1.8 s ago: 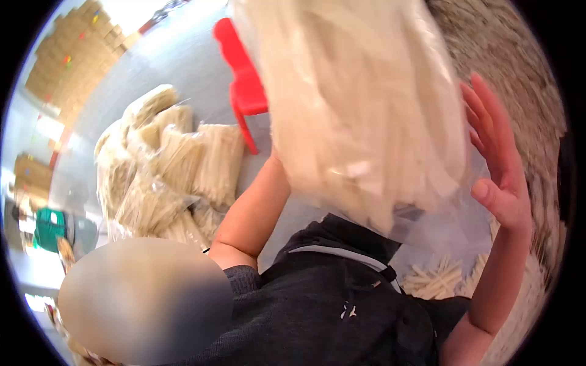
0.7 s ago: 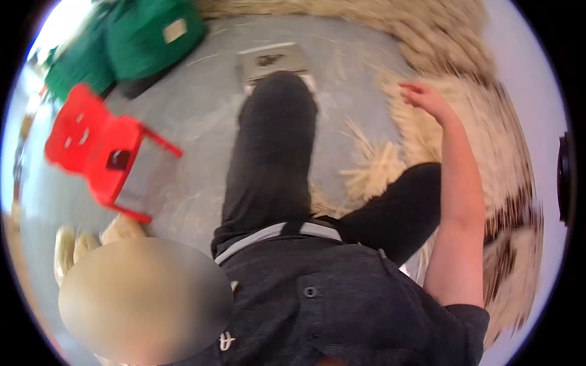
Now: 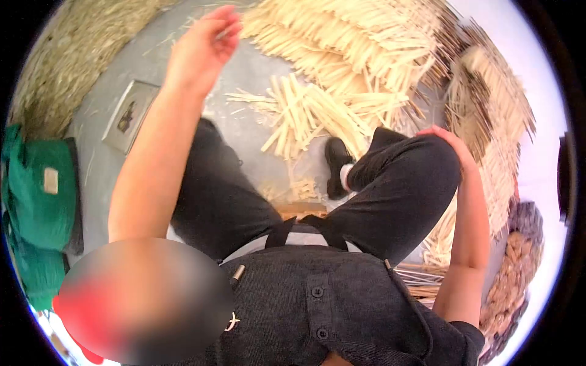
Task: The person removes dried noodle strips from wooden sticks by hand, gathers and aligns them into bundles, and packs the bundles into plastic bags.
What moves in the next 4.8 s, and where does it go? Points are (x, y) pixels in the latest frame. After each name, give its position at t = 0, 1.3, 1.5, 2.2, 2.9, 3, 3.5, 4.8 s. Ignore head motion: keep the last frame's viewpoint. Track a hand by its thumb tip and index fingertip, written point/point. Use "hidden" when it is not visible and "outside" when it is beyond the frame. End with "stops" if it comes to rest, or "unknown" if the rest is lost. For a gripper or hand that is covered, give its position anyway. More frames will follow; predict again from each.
bundle of dried noodle strips: (307, 114) (304, 108) (299, 111) (288, 118) (289, 118) (289, 118) (289, 118) (290, 134)
left hand: (222, 24)/(228, 14) (268, 98)/(262, 95) (272, 102)/(262, 98) (277, 110)/(274, 117) (279, 123)/(274, 127) (277, 122)/(272, 126) (274, 124)/(270, 128) (290, 116)/(276, 124)
right hand: (435, 123)/(421, 133) (330, 112)/(340, 107) (320, 106)/(330, 103) (299, 106)/(305, 121) (270, 89)/(272, 85) (271, 98)/(272, 98) (269, 105)/(270, 101) (303, 125)/(299, 133)

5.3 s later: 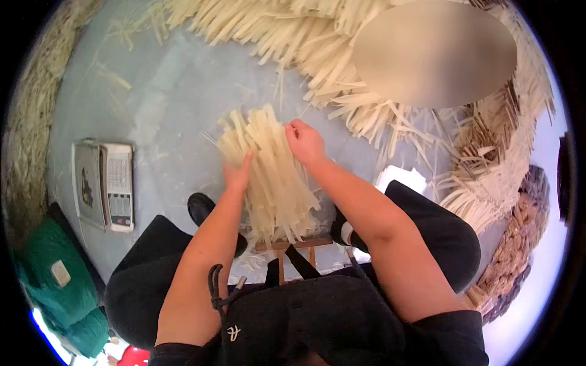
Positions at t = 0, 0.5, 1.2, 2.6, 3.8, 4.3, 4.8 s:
long wooden stick: hidden hidden hidden hidden outside outside (343, 2)
bunch of folded dried noodle strips: hidden hidden outside outside outside outside (363, 17)
left hand: (251, 153)/(235, 156) (253, 167)/(231, 162) (230, 158)/(217, 147) (275, 153)/(276, 143) (300, 176)/(300, 165) (306, 178)/(306, 165) (195, 18)/outside
right hand: (283, 133)/(291, 134) (268, 164)/(269, 156) (402, 108)/(403, 99) (428, 86)/(436, 88) (435, 45)/(438, 59) (444, 49)/(451, 63) (457, 143)/(459, 142)

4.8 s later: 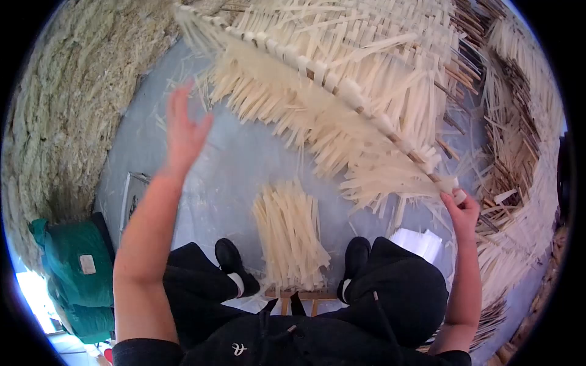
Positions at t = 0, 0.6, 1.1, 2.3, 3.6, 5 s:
long wooden stick: (325, 84) (299, 184) (296, 188) (301, 163) (386, 207) (411, 216)
bunch of folded dried noodle strips: (311, 105) (299, 181) (293, 188) (283, 174) (276, 149) (262, 163)
left hand: (208, 119)/(193, 85) (232, 143)/(233, 137) (240, 152)/(244, 148) (231, 116)/(238, 86) (320, 171)/(325, 166) (302, 163)/(302, 150)
right hand: (444, 197)/(449, 195) (419, 238)/(428, 227) (398, 226)/(404, 223) (375, 219)/(374, 225) (448, 253)/(448, 252) (467, 263)/(469, 260)

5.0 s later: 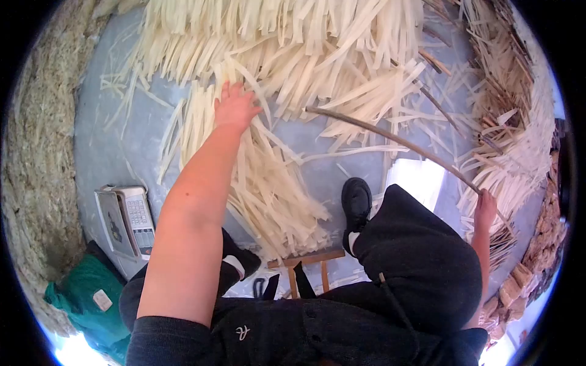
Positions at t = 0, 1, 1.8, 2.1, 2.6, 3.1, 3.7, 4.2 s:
bunch of folded dried noodle strips: (215, 124) (226, 127) (226, 127) (226, 127) (226, 127) (224, 128) (209, 130) (159, 125)
left hand: (260, 110)/(255, 95) (473, 362)/(480, 350) (77, 319)/(72, 292) (89, 227)/(94, 211) (148, 153)/(152, 148) (172, 129)/(161, 127) (181, 118)/(196, 124) (141, 133)/(148, 122)
right hand: (480, 194)/(482, 190) (501, 350)/(512, 332) (439, 274)/(439, 274) (521, 295)/(524, 267) (233, 130)/(255, 139) (267, 119)/(287, 108) (184, 126)/(206, 104) (146, 142)/(150, 92)

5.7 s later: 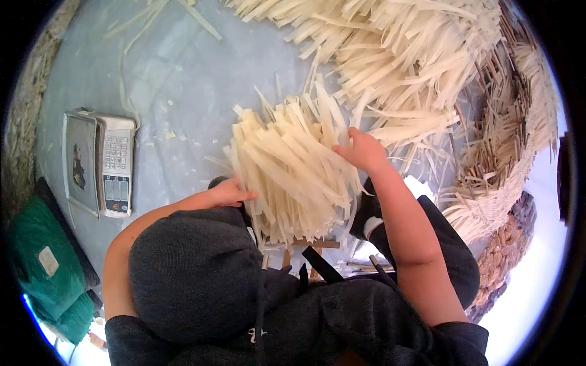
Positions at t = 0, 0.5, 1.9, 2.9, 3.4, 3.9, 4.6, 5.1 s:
left hand: (257, 194)/(254, 185) (260, 188)/(260, 182) (252, 186)/(249, 187) (246, 184)/(243, 186) (247, 184)/(243, 184) stops
right hand: (337, 153)/(350, 136) (288, 170)/(293, 124) (233, 140)/(234, 126) (316, 68)/(323, 73) (385, 20)/(374, 19) (322, 134)/(323, 125) (314, 102)/(314, 94) (275, 83)/(283, 83)

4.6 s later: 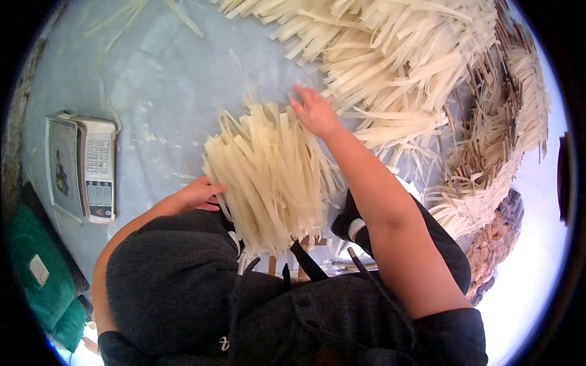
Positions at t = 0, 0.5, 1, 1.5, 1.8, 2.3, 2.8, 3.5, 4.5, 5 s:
single dried noodle strip: hidden hidden hidden hidden hidden (449, 66) (379, 120) (289, 211) (272, 184) (270, 234)
left hand: (226, 187)/(225, 183) (225, 187)/(225, 185) (227, 188)/(227, 184) (228, 189)/(227, 182) (228, 189)/(227, 183) (224, 189)/(219, 194) (206, 165)/(229, 91) (238, 240)/(247, 230) (253, 218)/(256, 199) (252, 231)/(261, 222)
right hand: (298, 104)/(299, 95) (257, 84)/(266, 83) (230, 79)/(231, 76) (235, 48)/(227, 44) (296, 66)/(282, 51) unknown

